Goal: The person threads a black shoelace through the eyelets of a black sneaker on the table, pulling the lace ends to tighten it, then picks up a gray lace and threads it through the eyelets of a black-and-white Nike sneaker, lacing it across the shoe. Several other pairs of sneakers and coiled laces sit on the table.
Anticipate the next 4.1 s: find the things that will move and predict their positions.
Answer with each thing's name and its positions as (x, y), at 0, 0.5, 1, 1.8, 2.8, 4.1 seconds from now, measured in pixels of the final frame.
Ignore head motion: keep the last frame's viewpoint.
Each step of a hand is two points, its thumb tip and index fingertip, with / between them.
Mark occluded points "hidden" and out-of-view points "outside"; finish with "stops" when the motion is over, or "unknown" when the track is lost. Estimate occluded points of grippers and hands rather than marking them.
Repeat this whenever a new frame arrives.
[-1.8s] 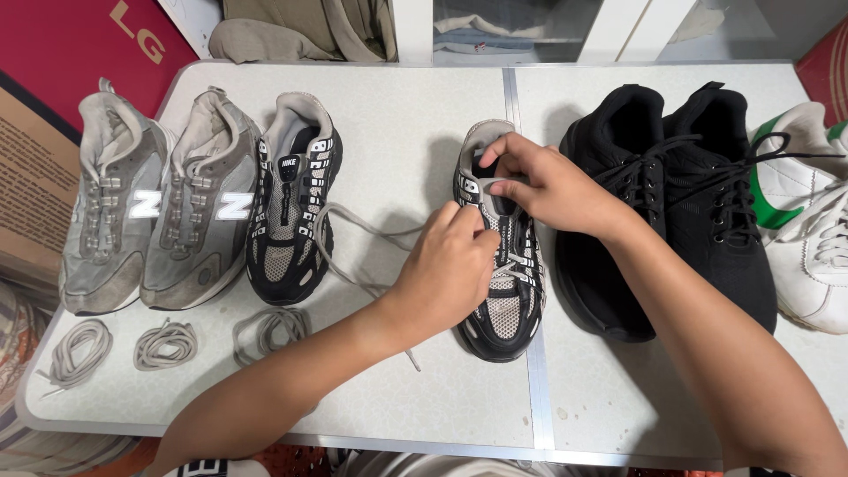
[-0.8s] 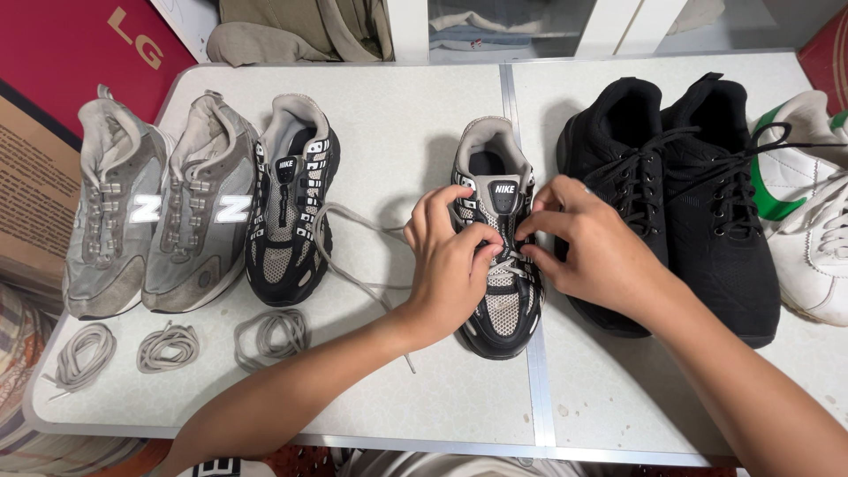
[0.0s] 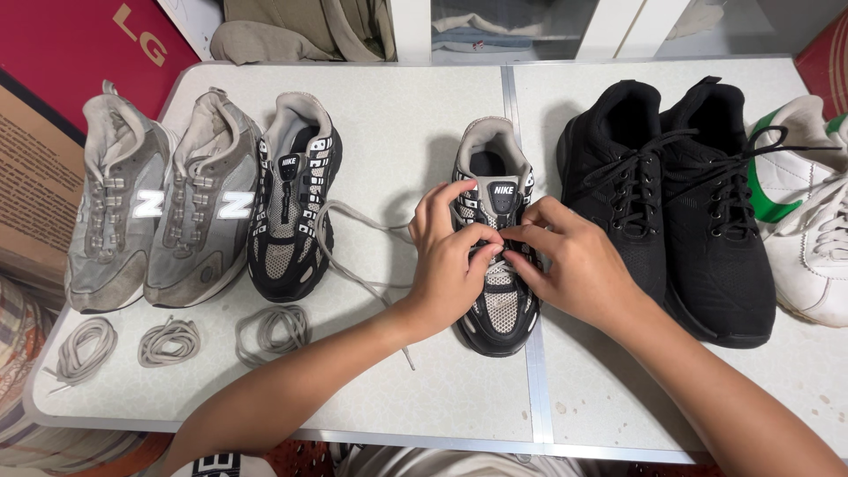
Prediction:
long gray shoelace: (384, 252) (382, 250) (385, 250) (510, 257) (508, 262) (505, 264)
left hand: (499, 247)/(496, 245) (491, 248)/(486, 244) (501, 245)/(497, 246) (494, 239)/(494, 233) (510, 240)/(523, 218) (498, 228)/(521, 209)
right hand: (513, 259)/(509, 238) (511, 254)/(524, 245) (520, 254)/(517, 241) (560, 224)/(555, 222) (529, 246)/(536, 242) (522, 236)/(538, 238)

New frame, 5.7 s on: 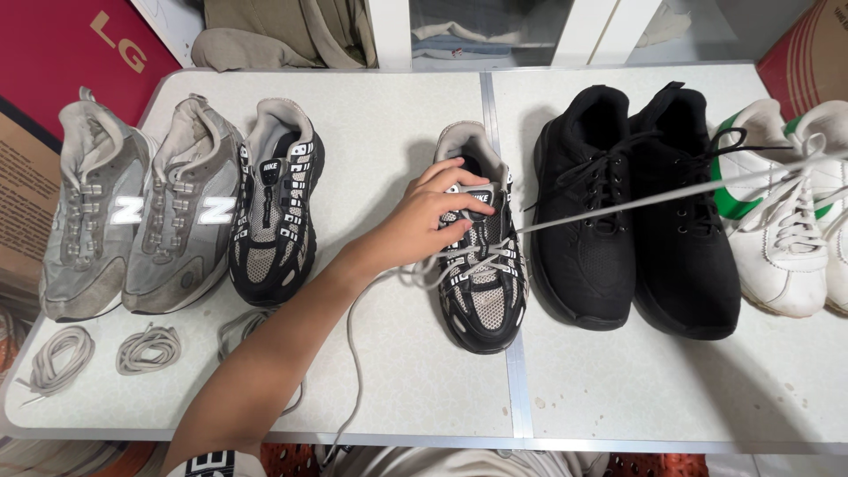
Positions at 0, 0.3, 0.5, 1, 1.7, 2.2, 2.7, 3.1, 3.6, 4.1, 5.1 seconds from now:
black-and-white Nike sneaker: (477, 244) (476, 246) (476, 247) (476, 257) (480, 260) (483, 261) (485, 261) stops
left hand: (469, 229)/(492, 217) (467, 229)/(492, 220) (468, 231)/(493, 222) (439, 236)/(459, 214) (472, 208)/(474, 180) (472, 205)/(476, 183) (477, 203)/(478, 182) (484, 201)/(474, 178) (488, 198)/(473, 173) (492, 199)/(477, 185) (494, 201)/(476, 190)

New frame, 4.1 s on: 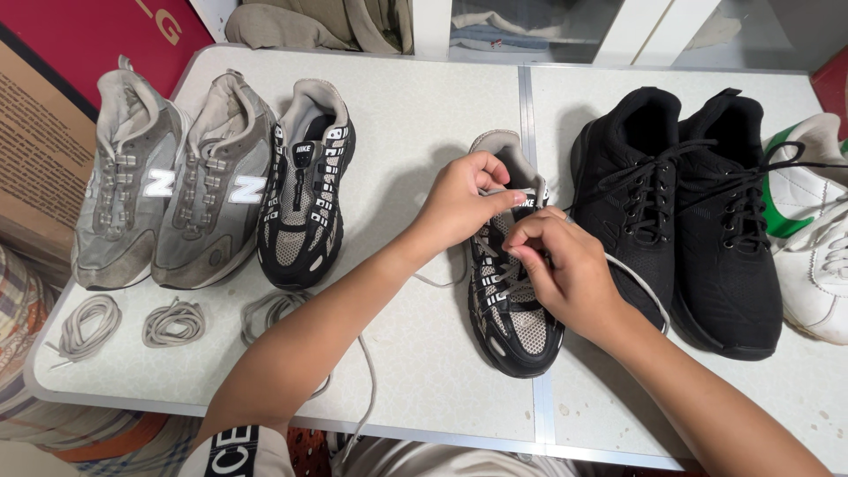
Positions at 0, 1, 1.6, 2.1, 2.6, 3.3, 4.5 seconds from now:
long gray shoelace: (506, 274) (502, 275) (497, 278) (495, 271) (506, 270) (484, 238) (493, 245)
left hand: (521, 197)/(506, 182) (523, 200)/(504, 187) (523, 197)/(510, 188) (482, 236)/(496, 227) (483, 239)/(477, 228) (382, 107)/(381, 103) (475, 232)/(468, 225)
right hand: (514, 246)/(517, 238) (517, 258)/(520, 247) (493, 245)/(513, 239) (494, 246)/(509, 219) (485, 188)/(489, 175) (484, 206)/(470, 200) (479, 211)/(471, 205)

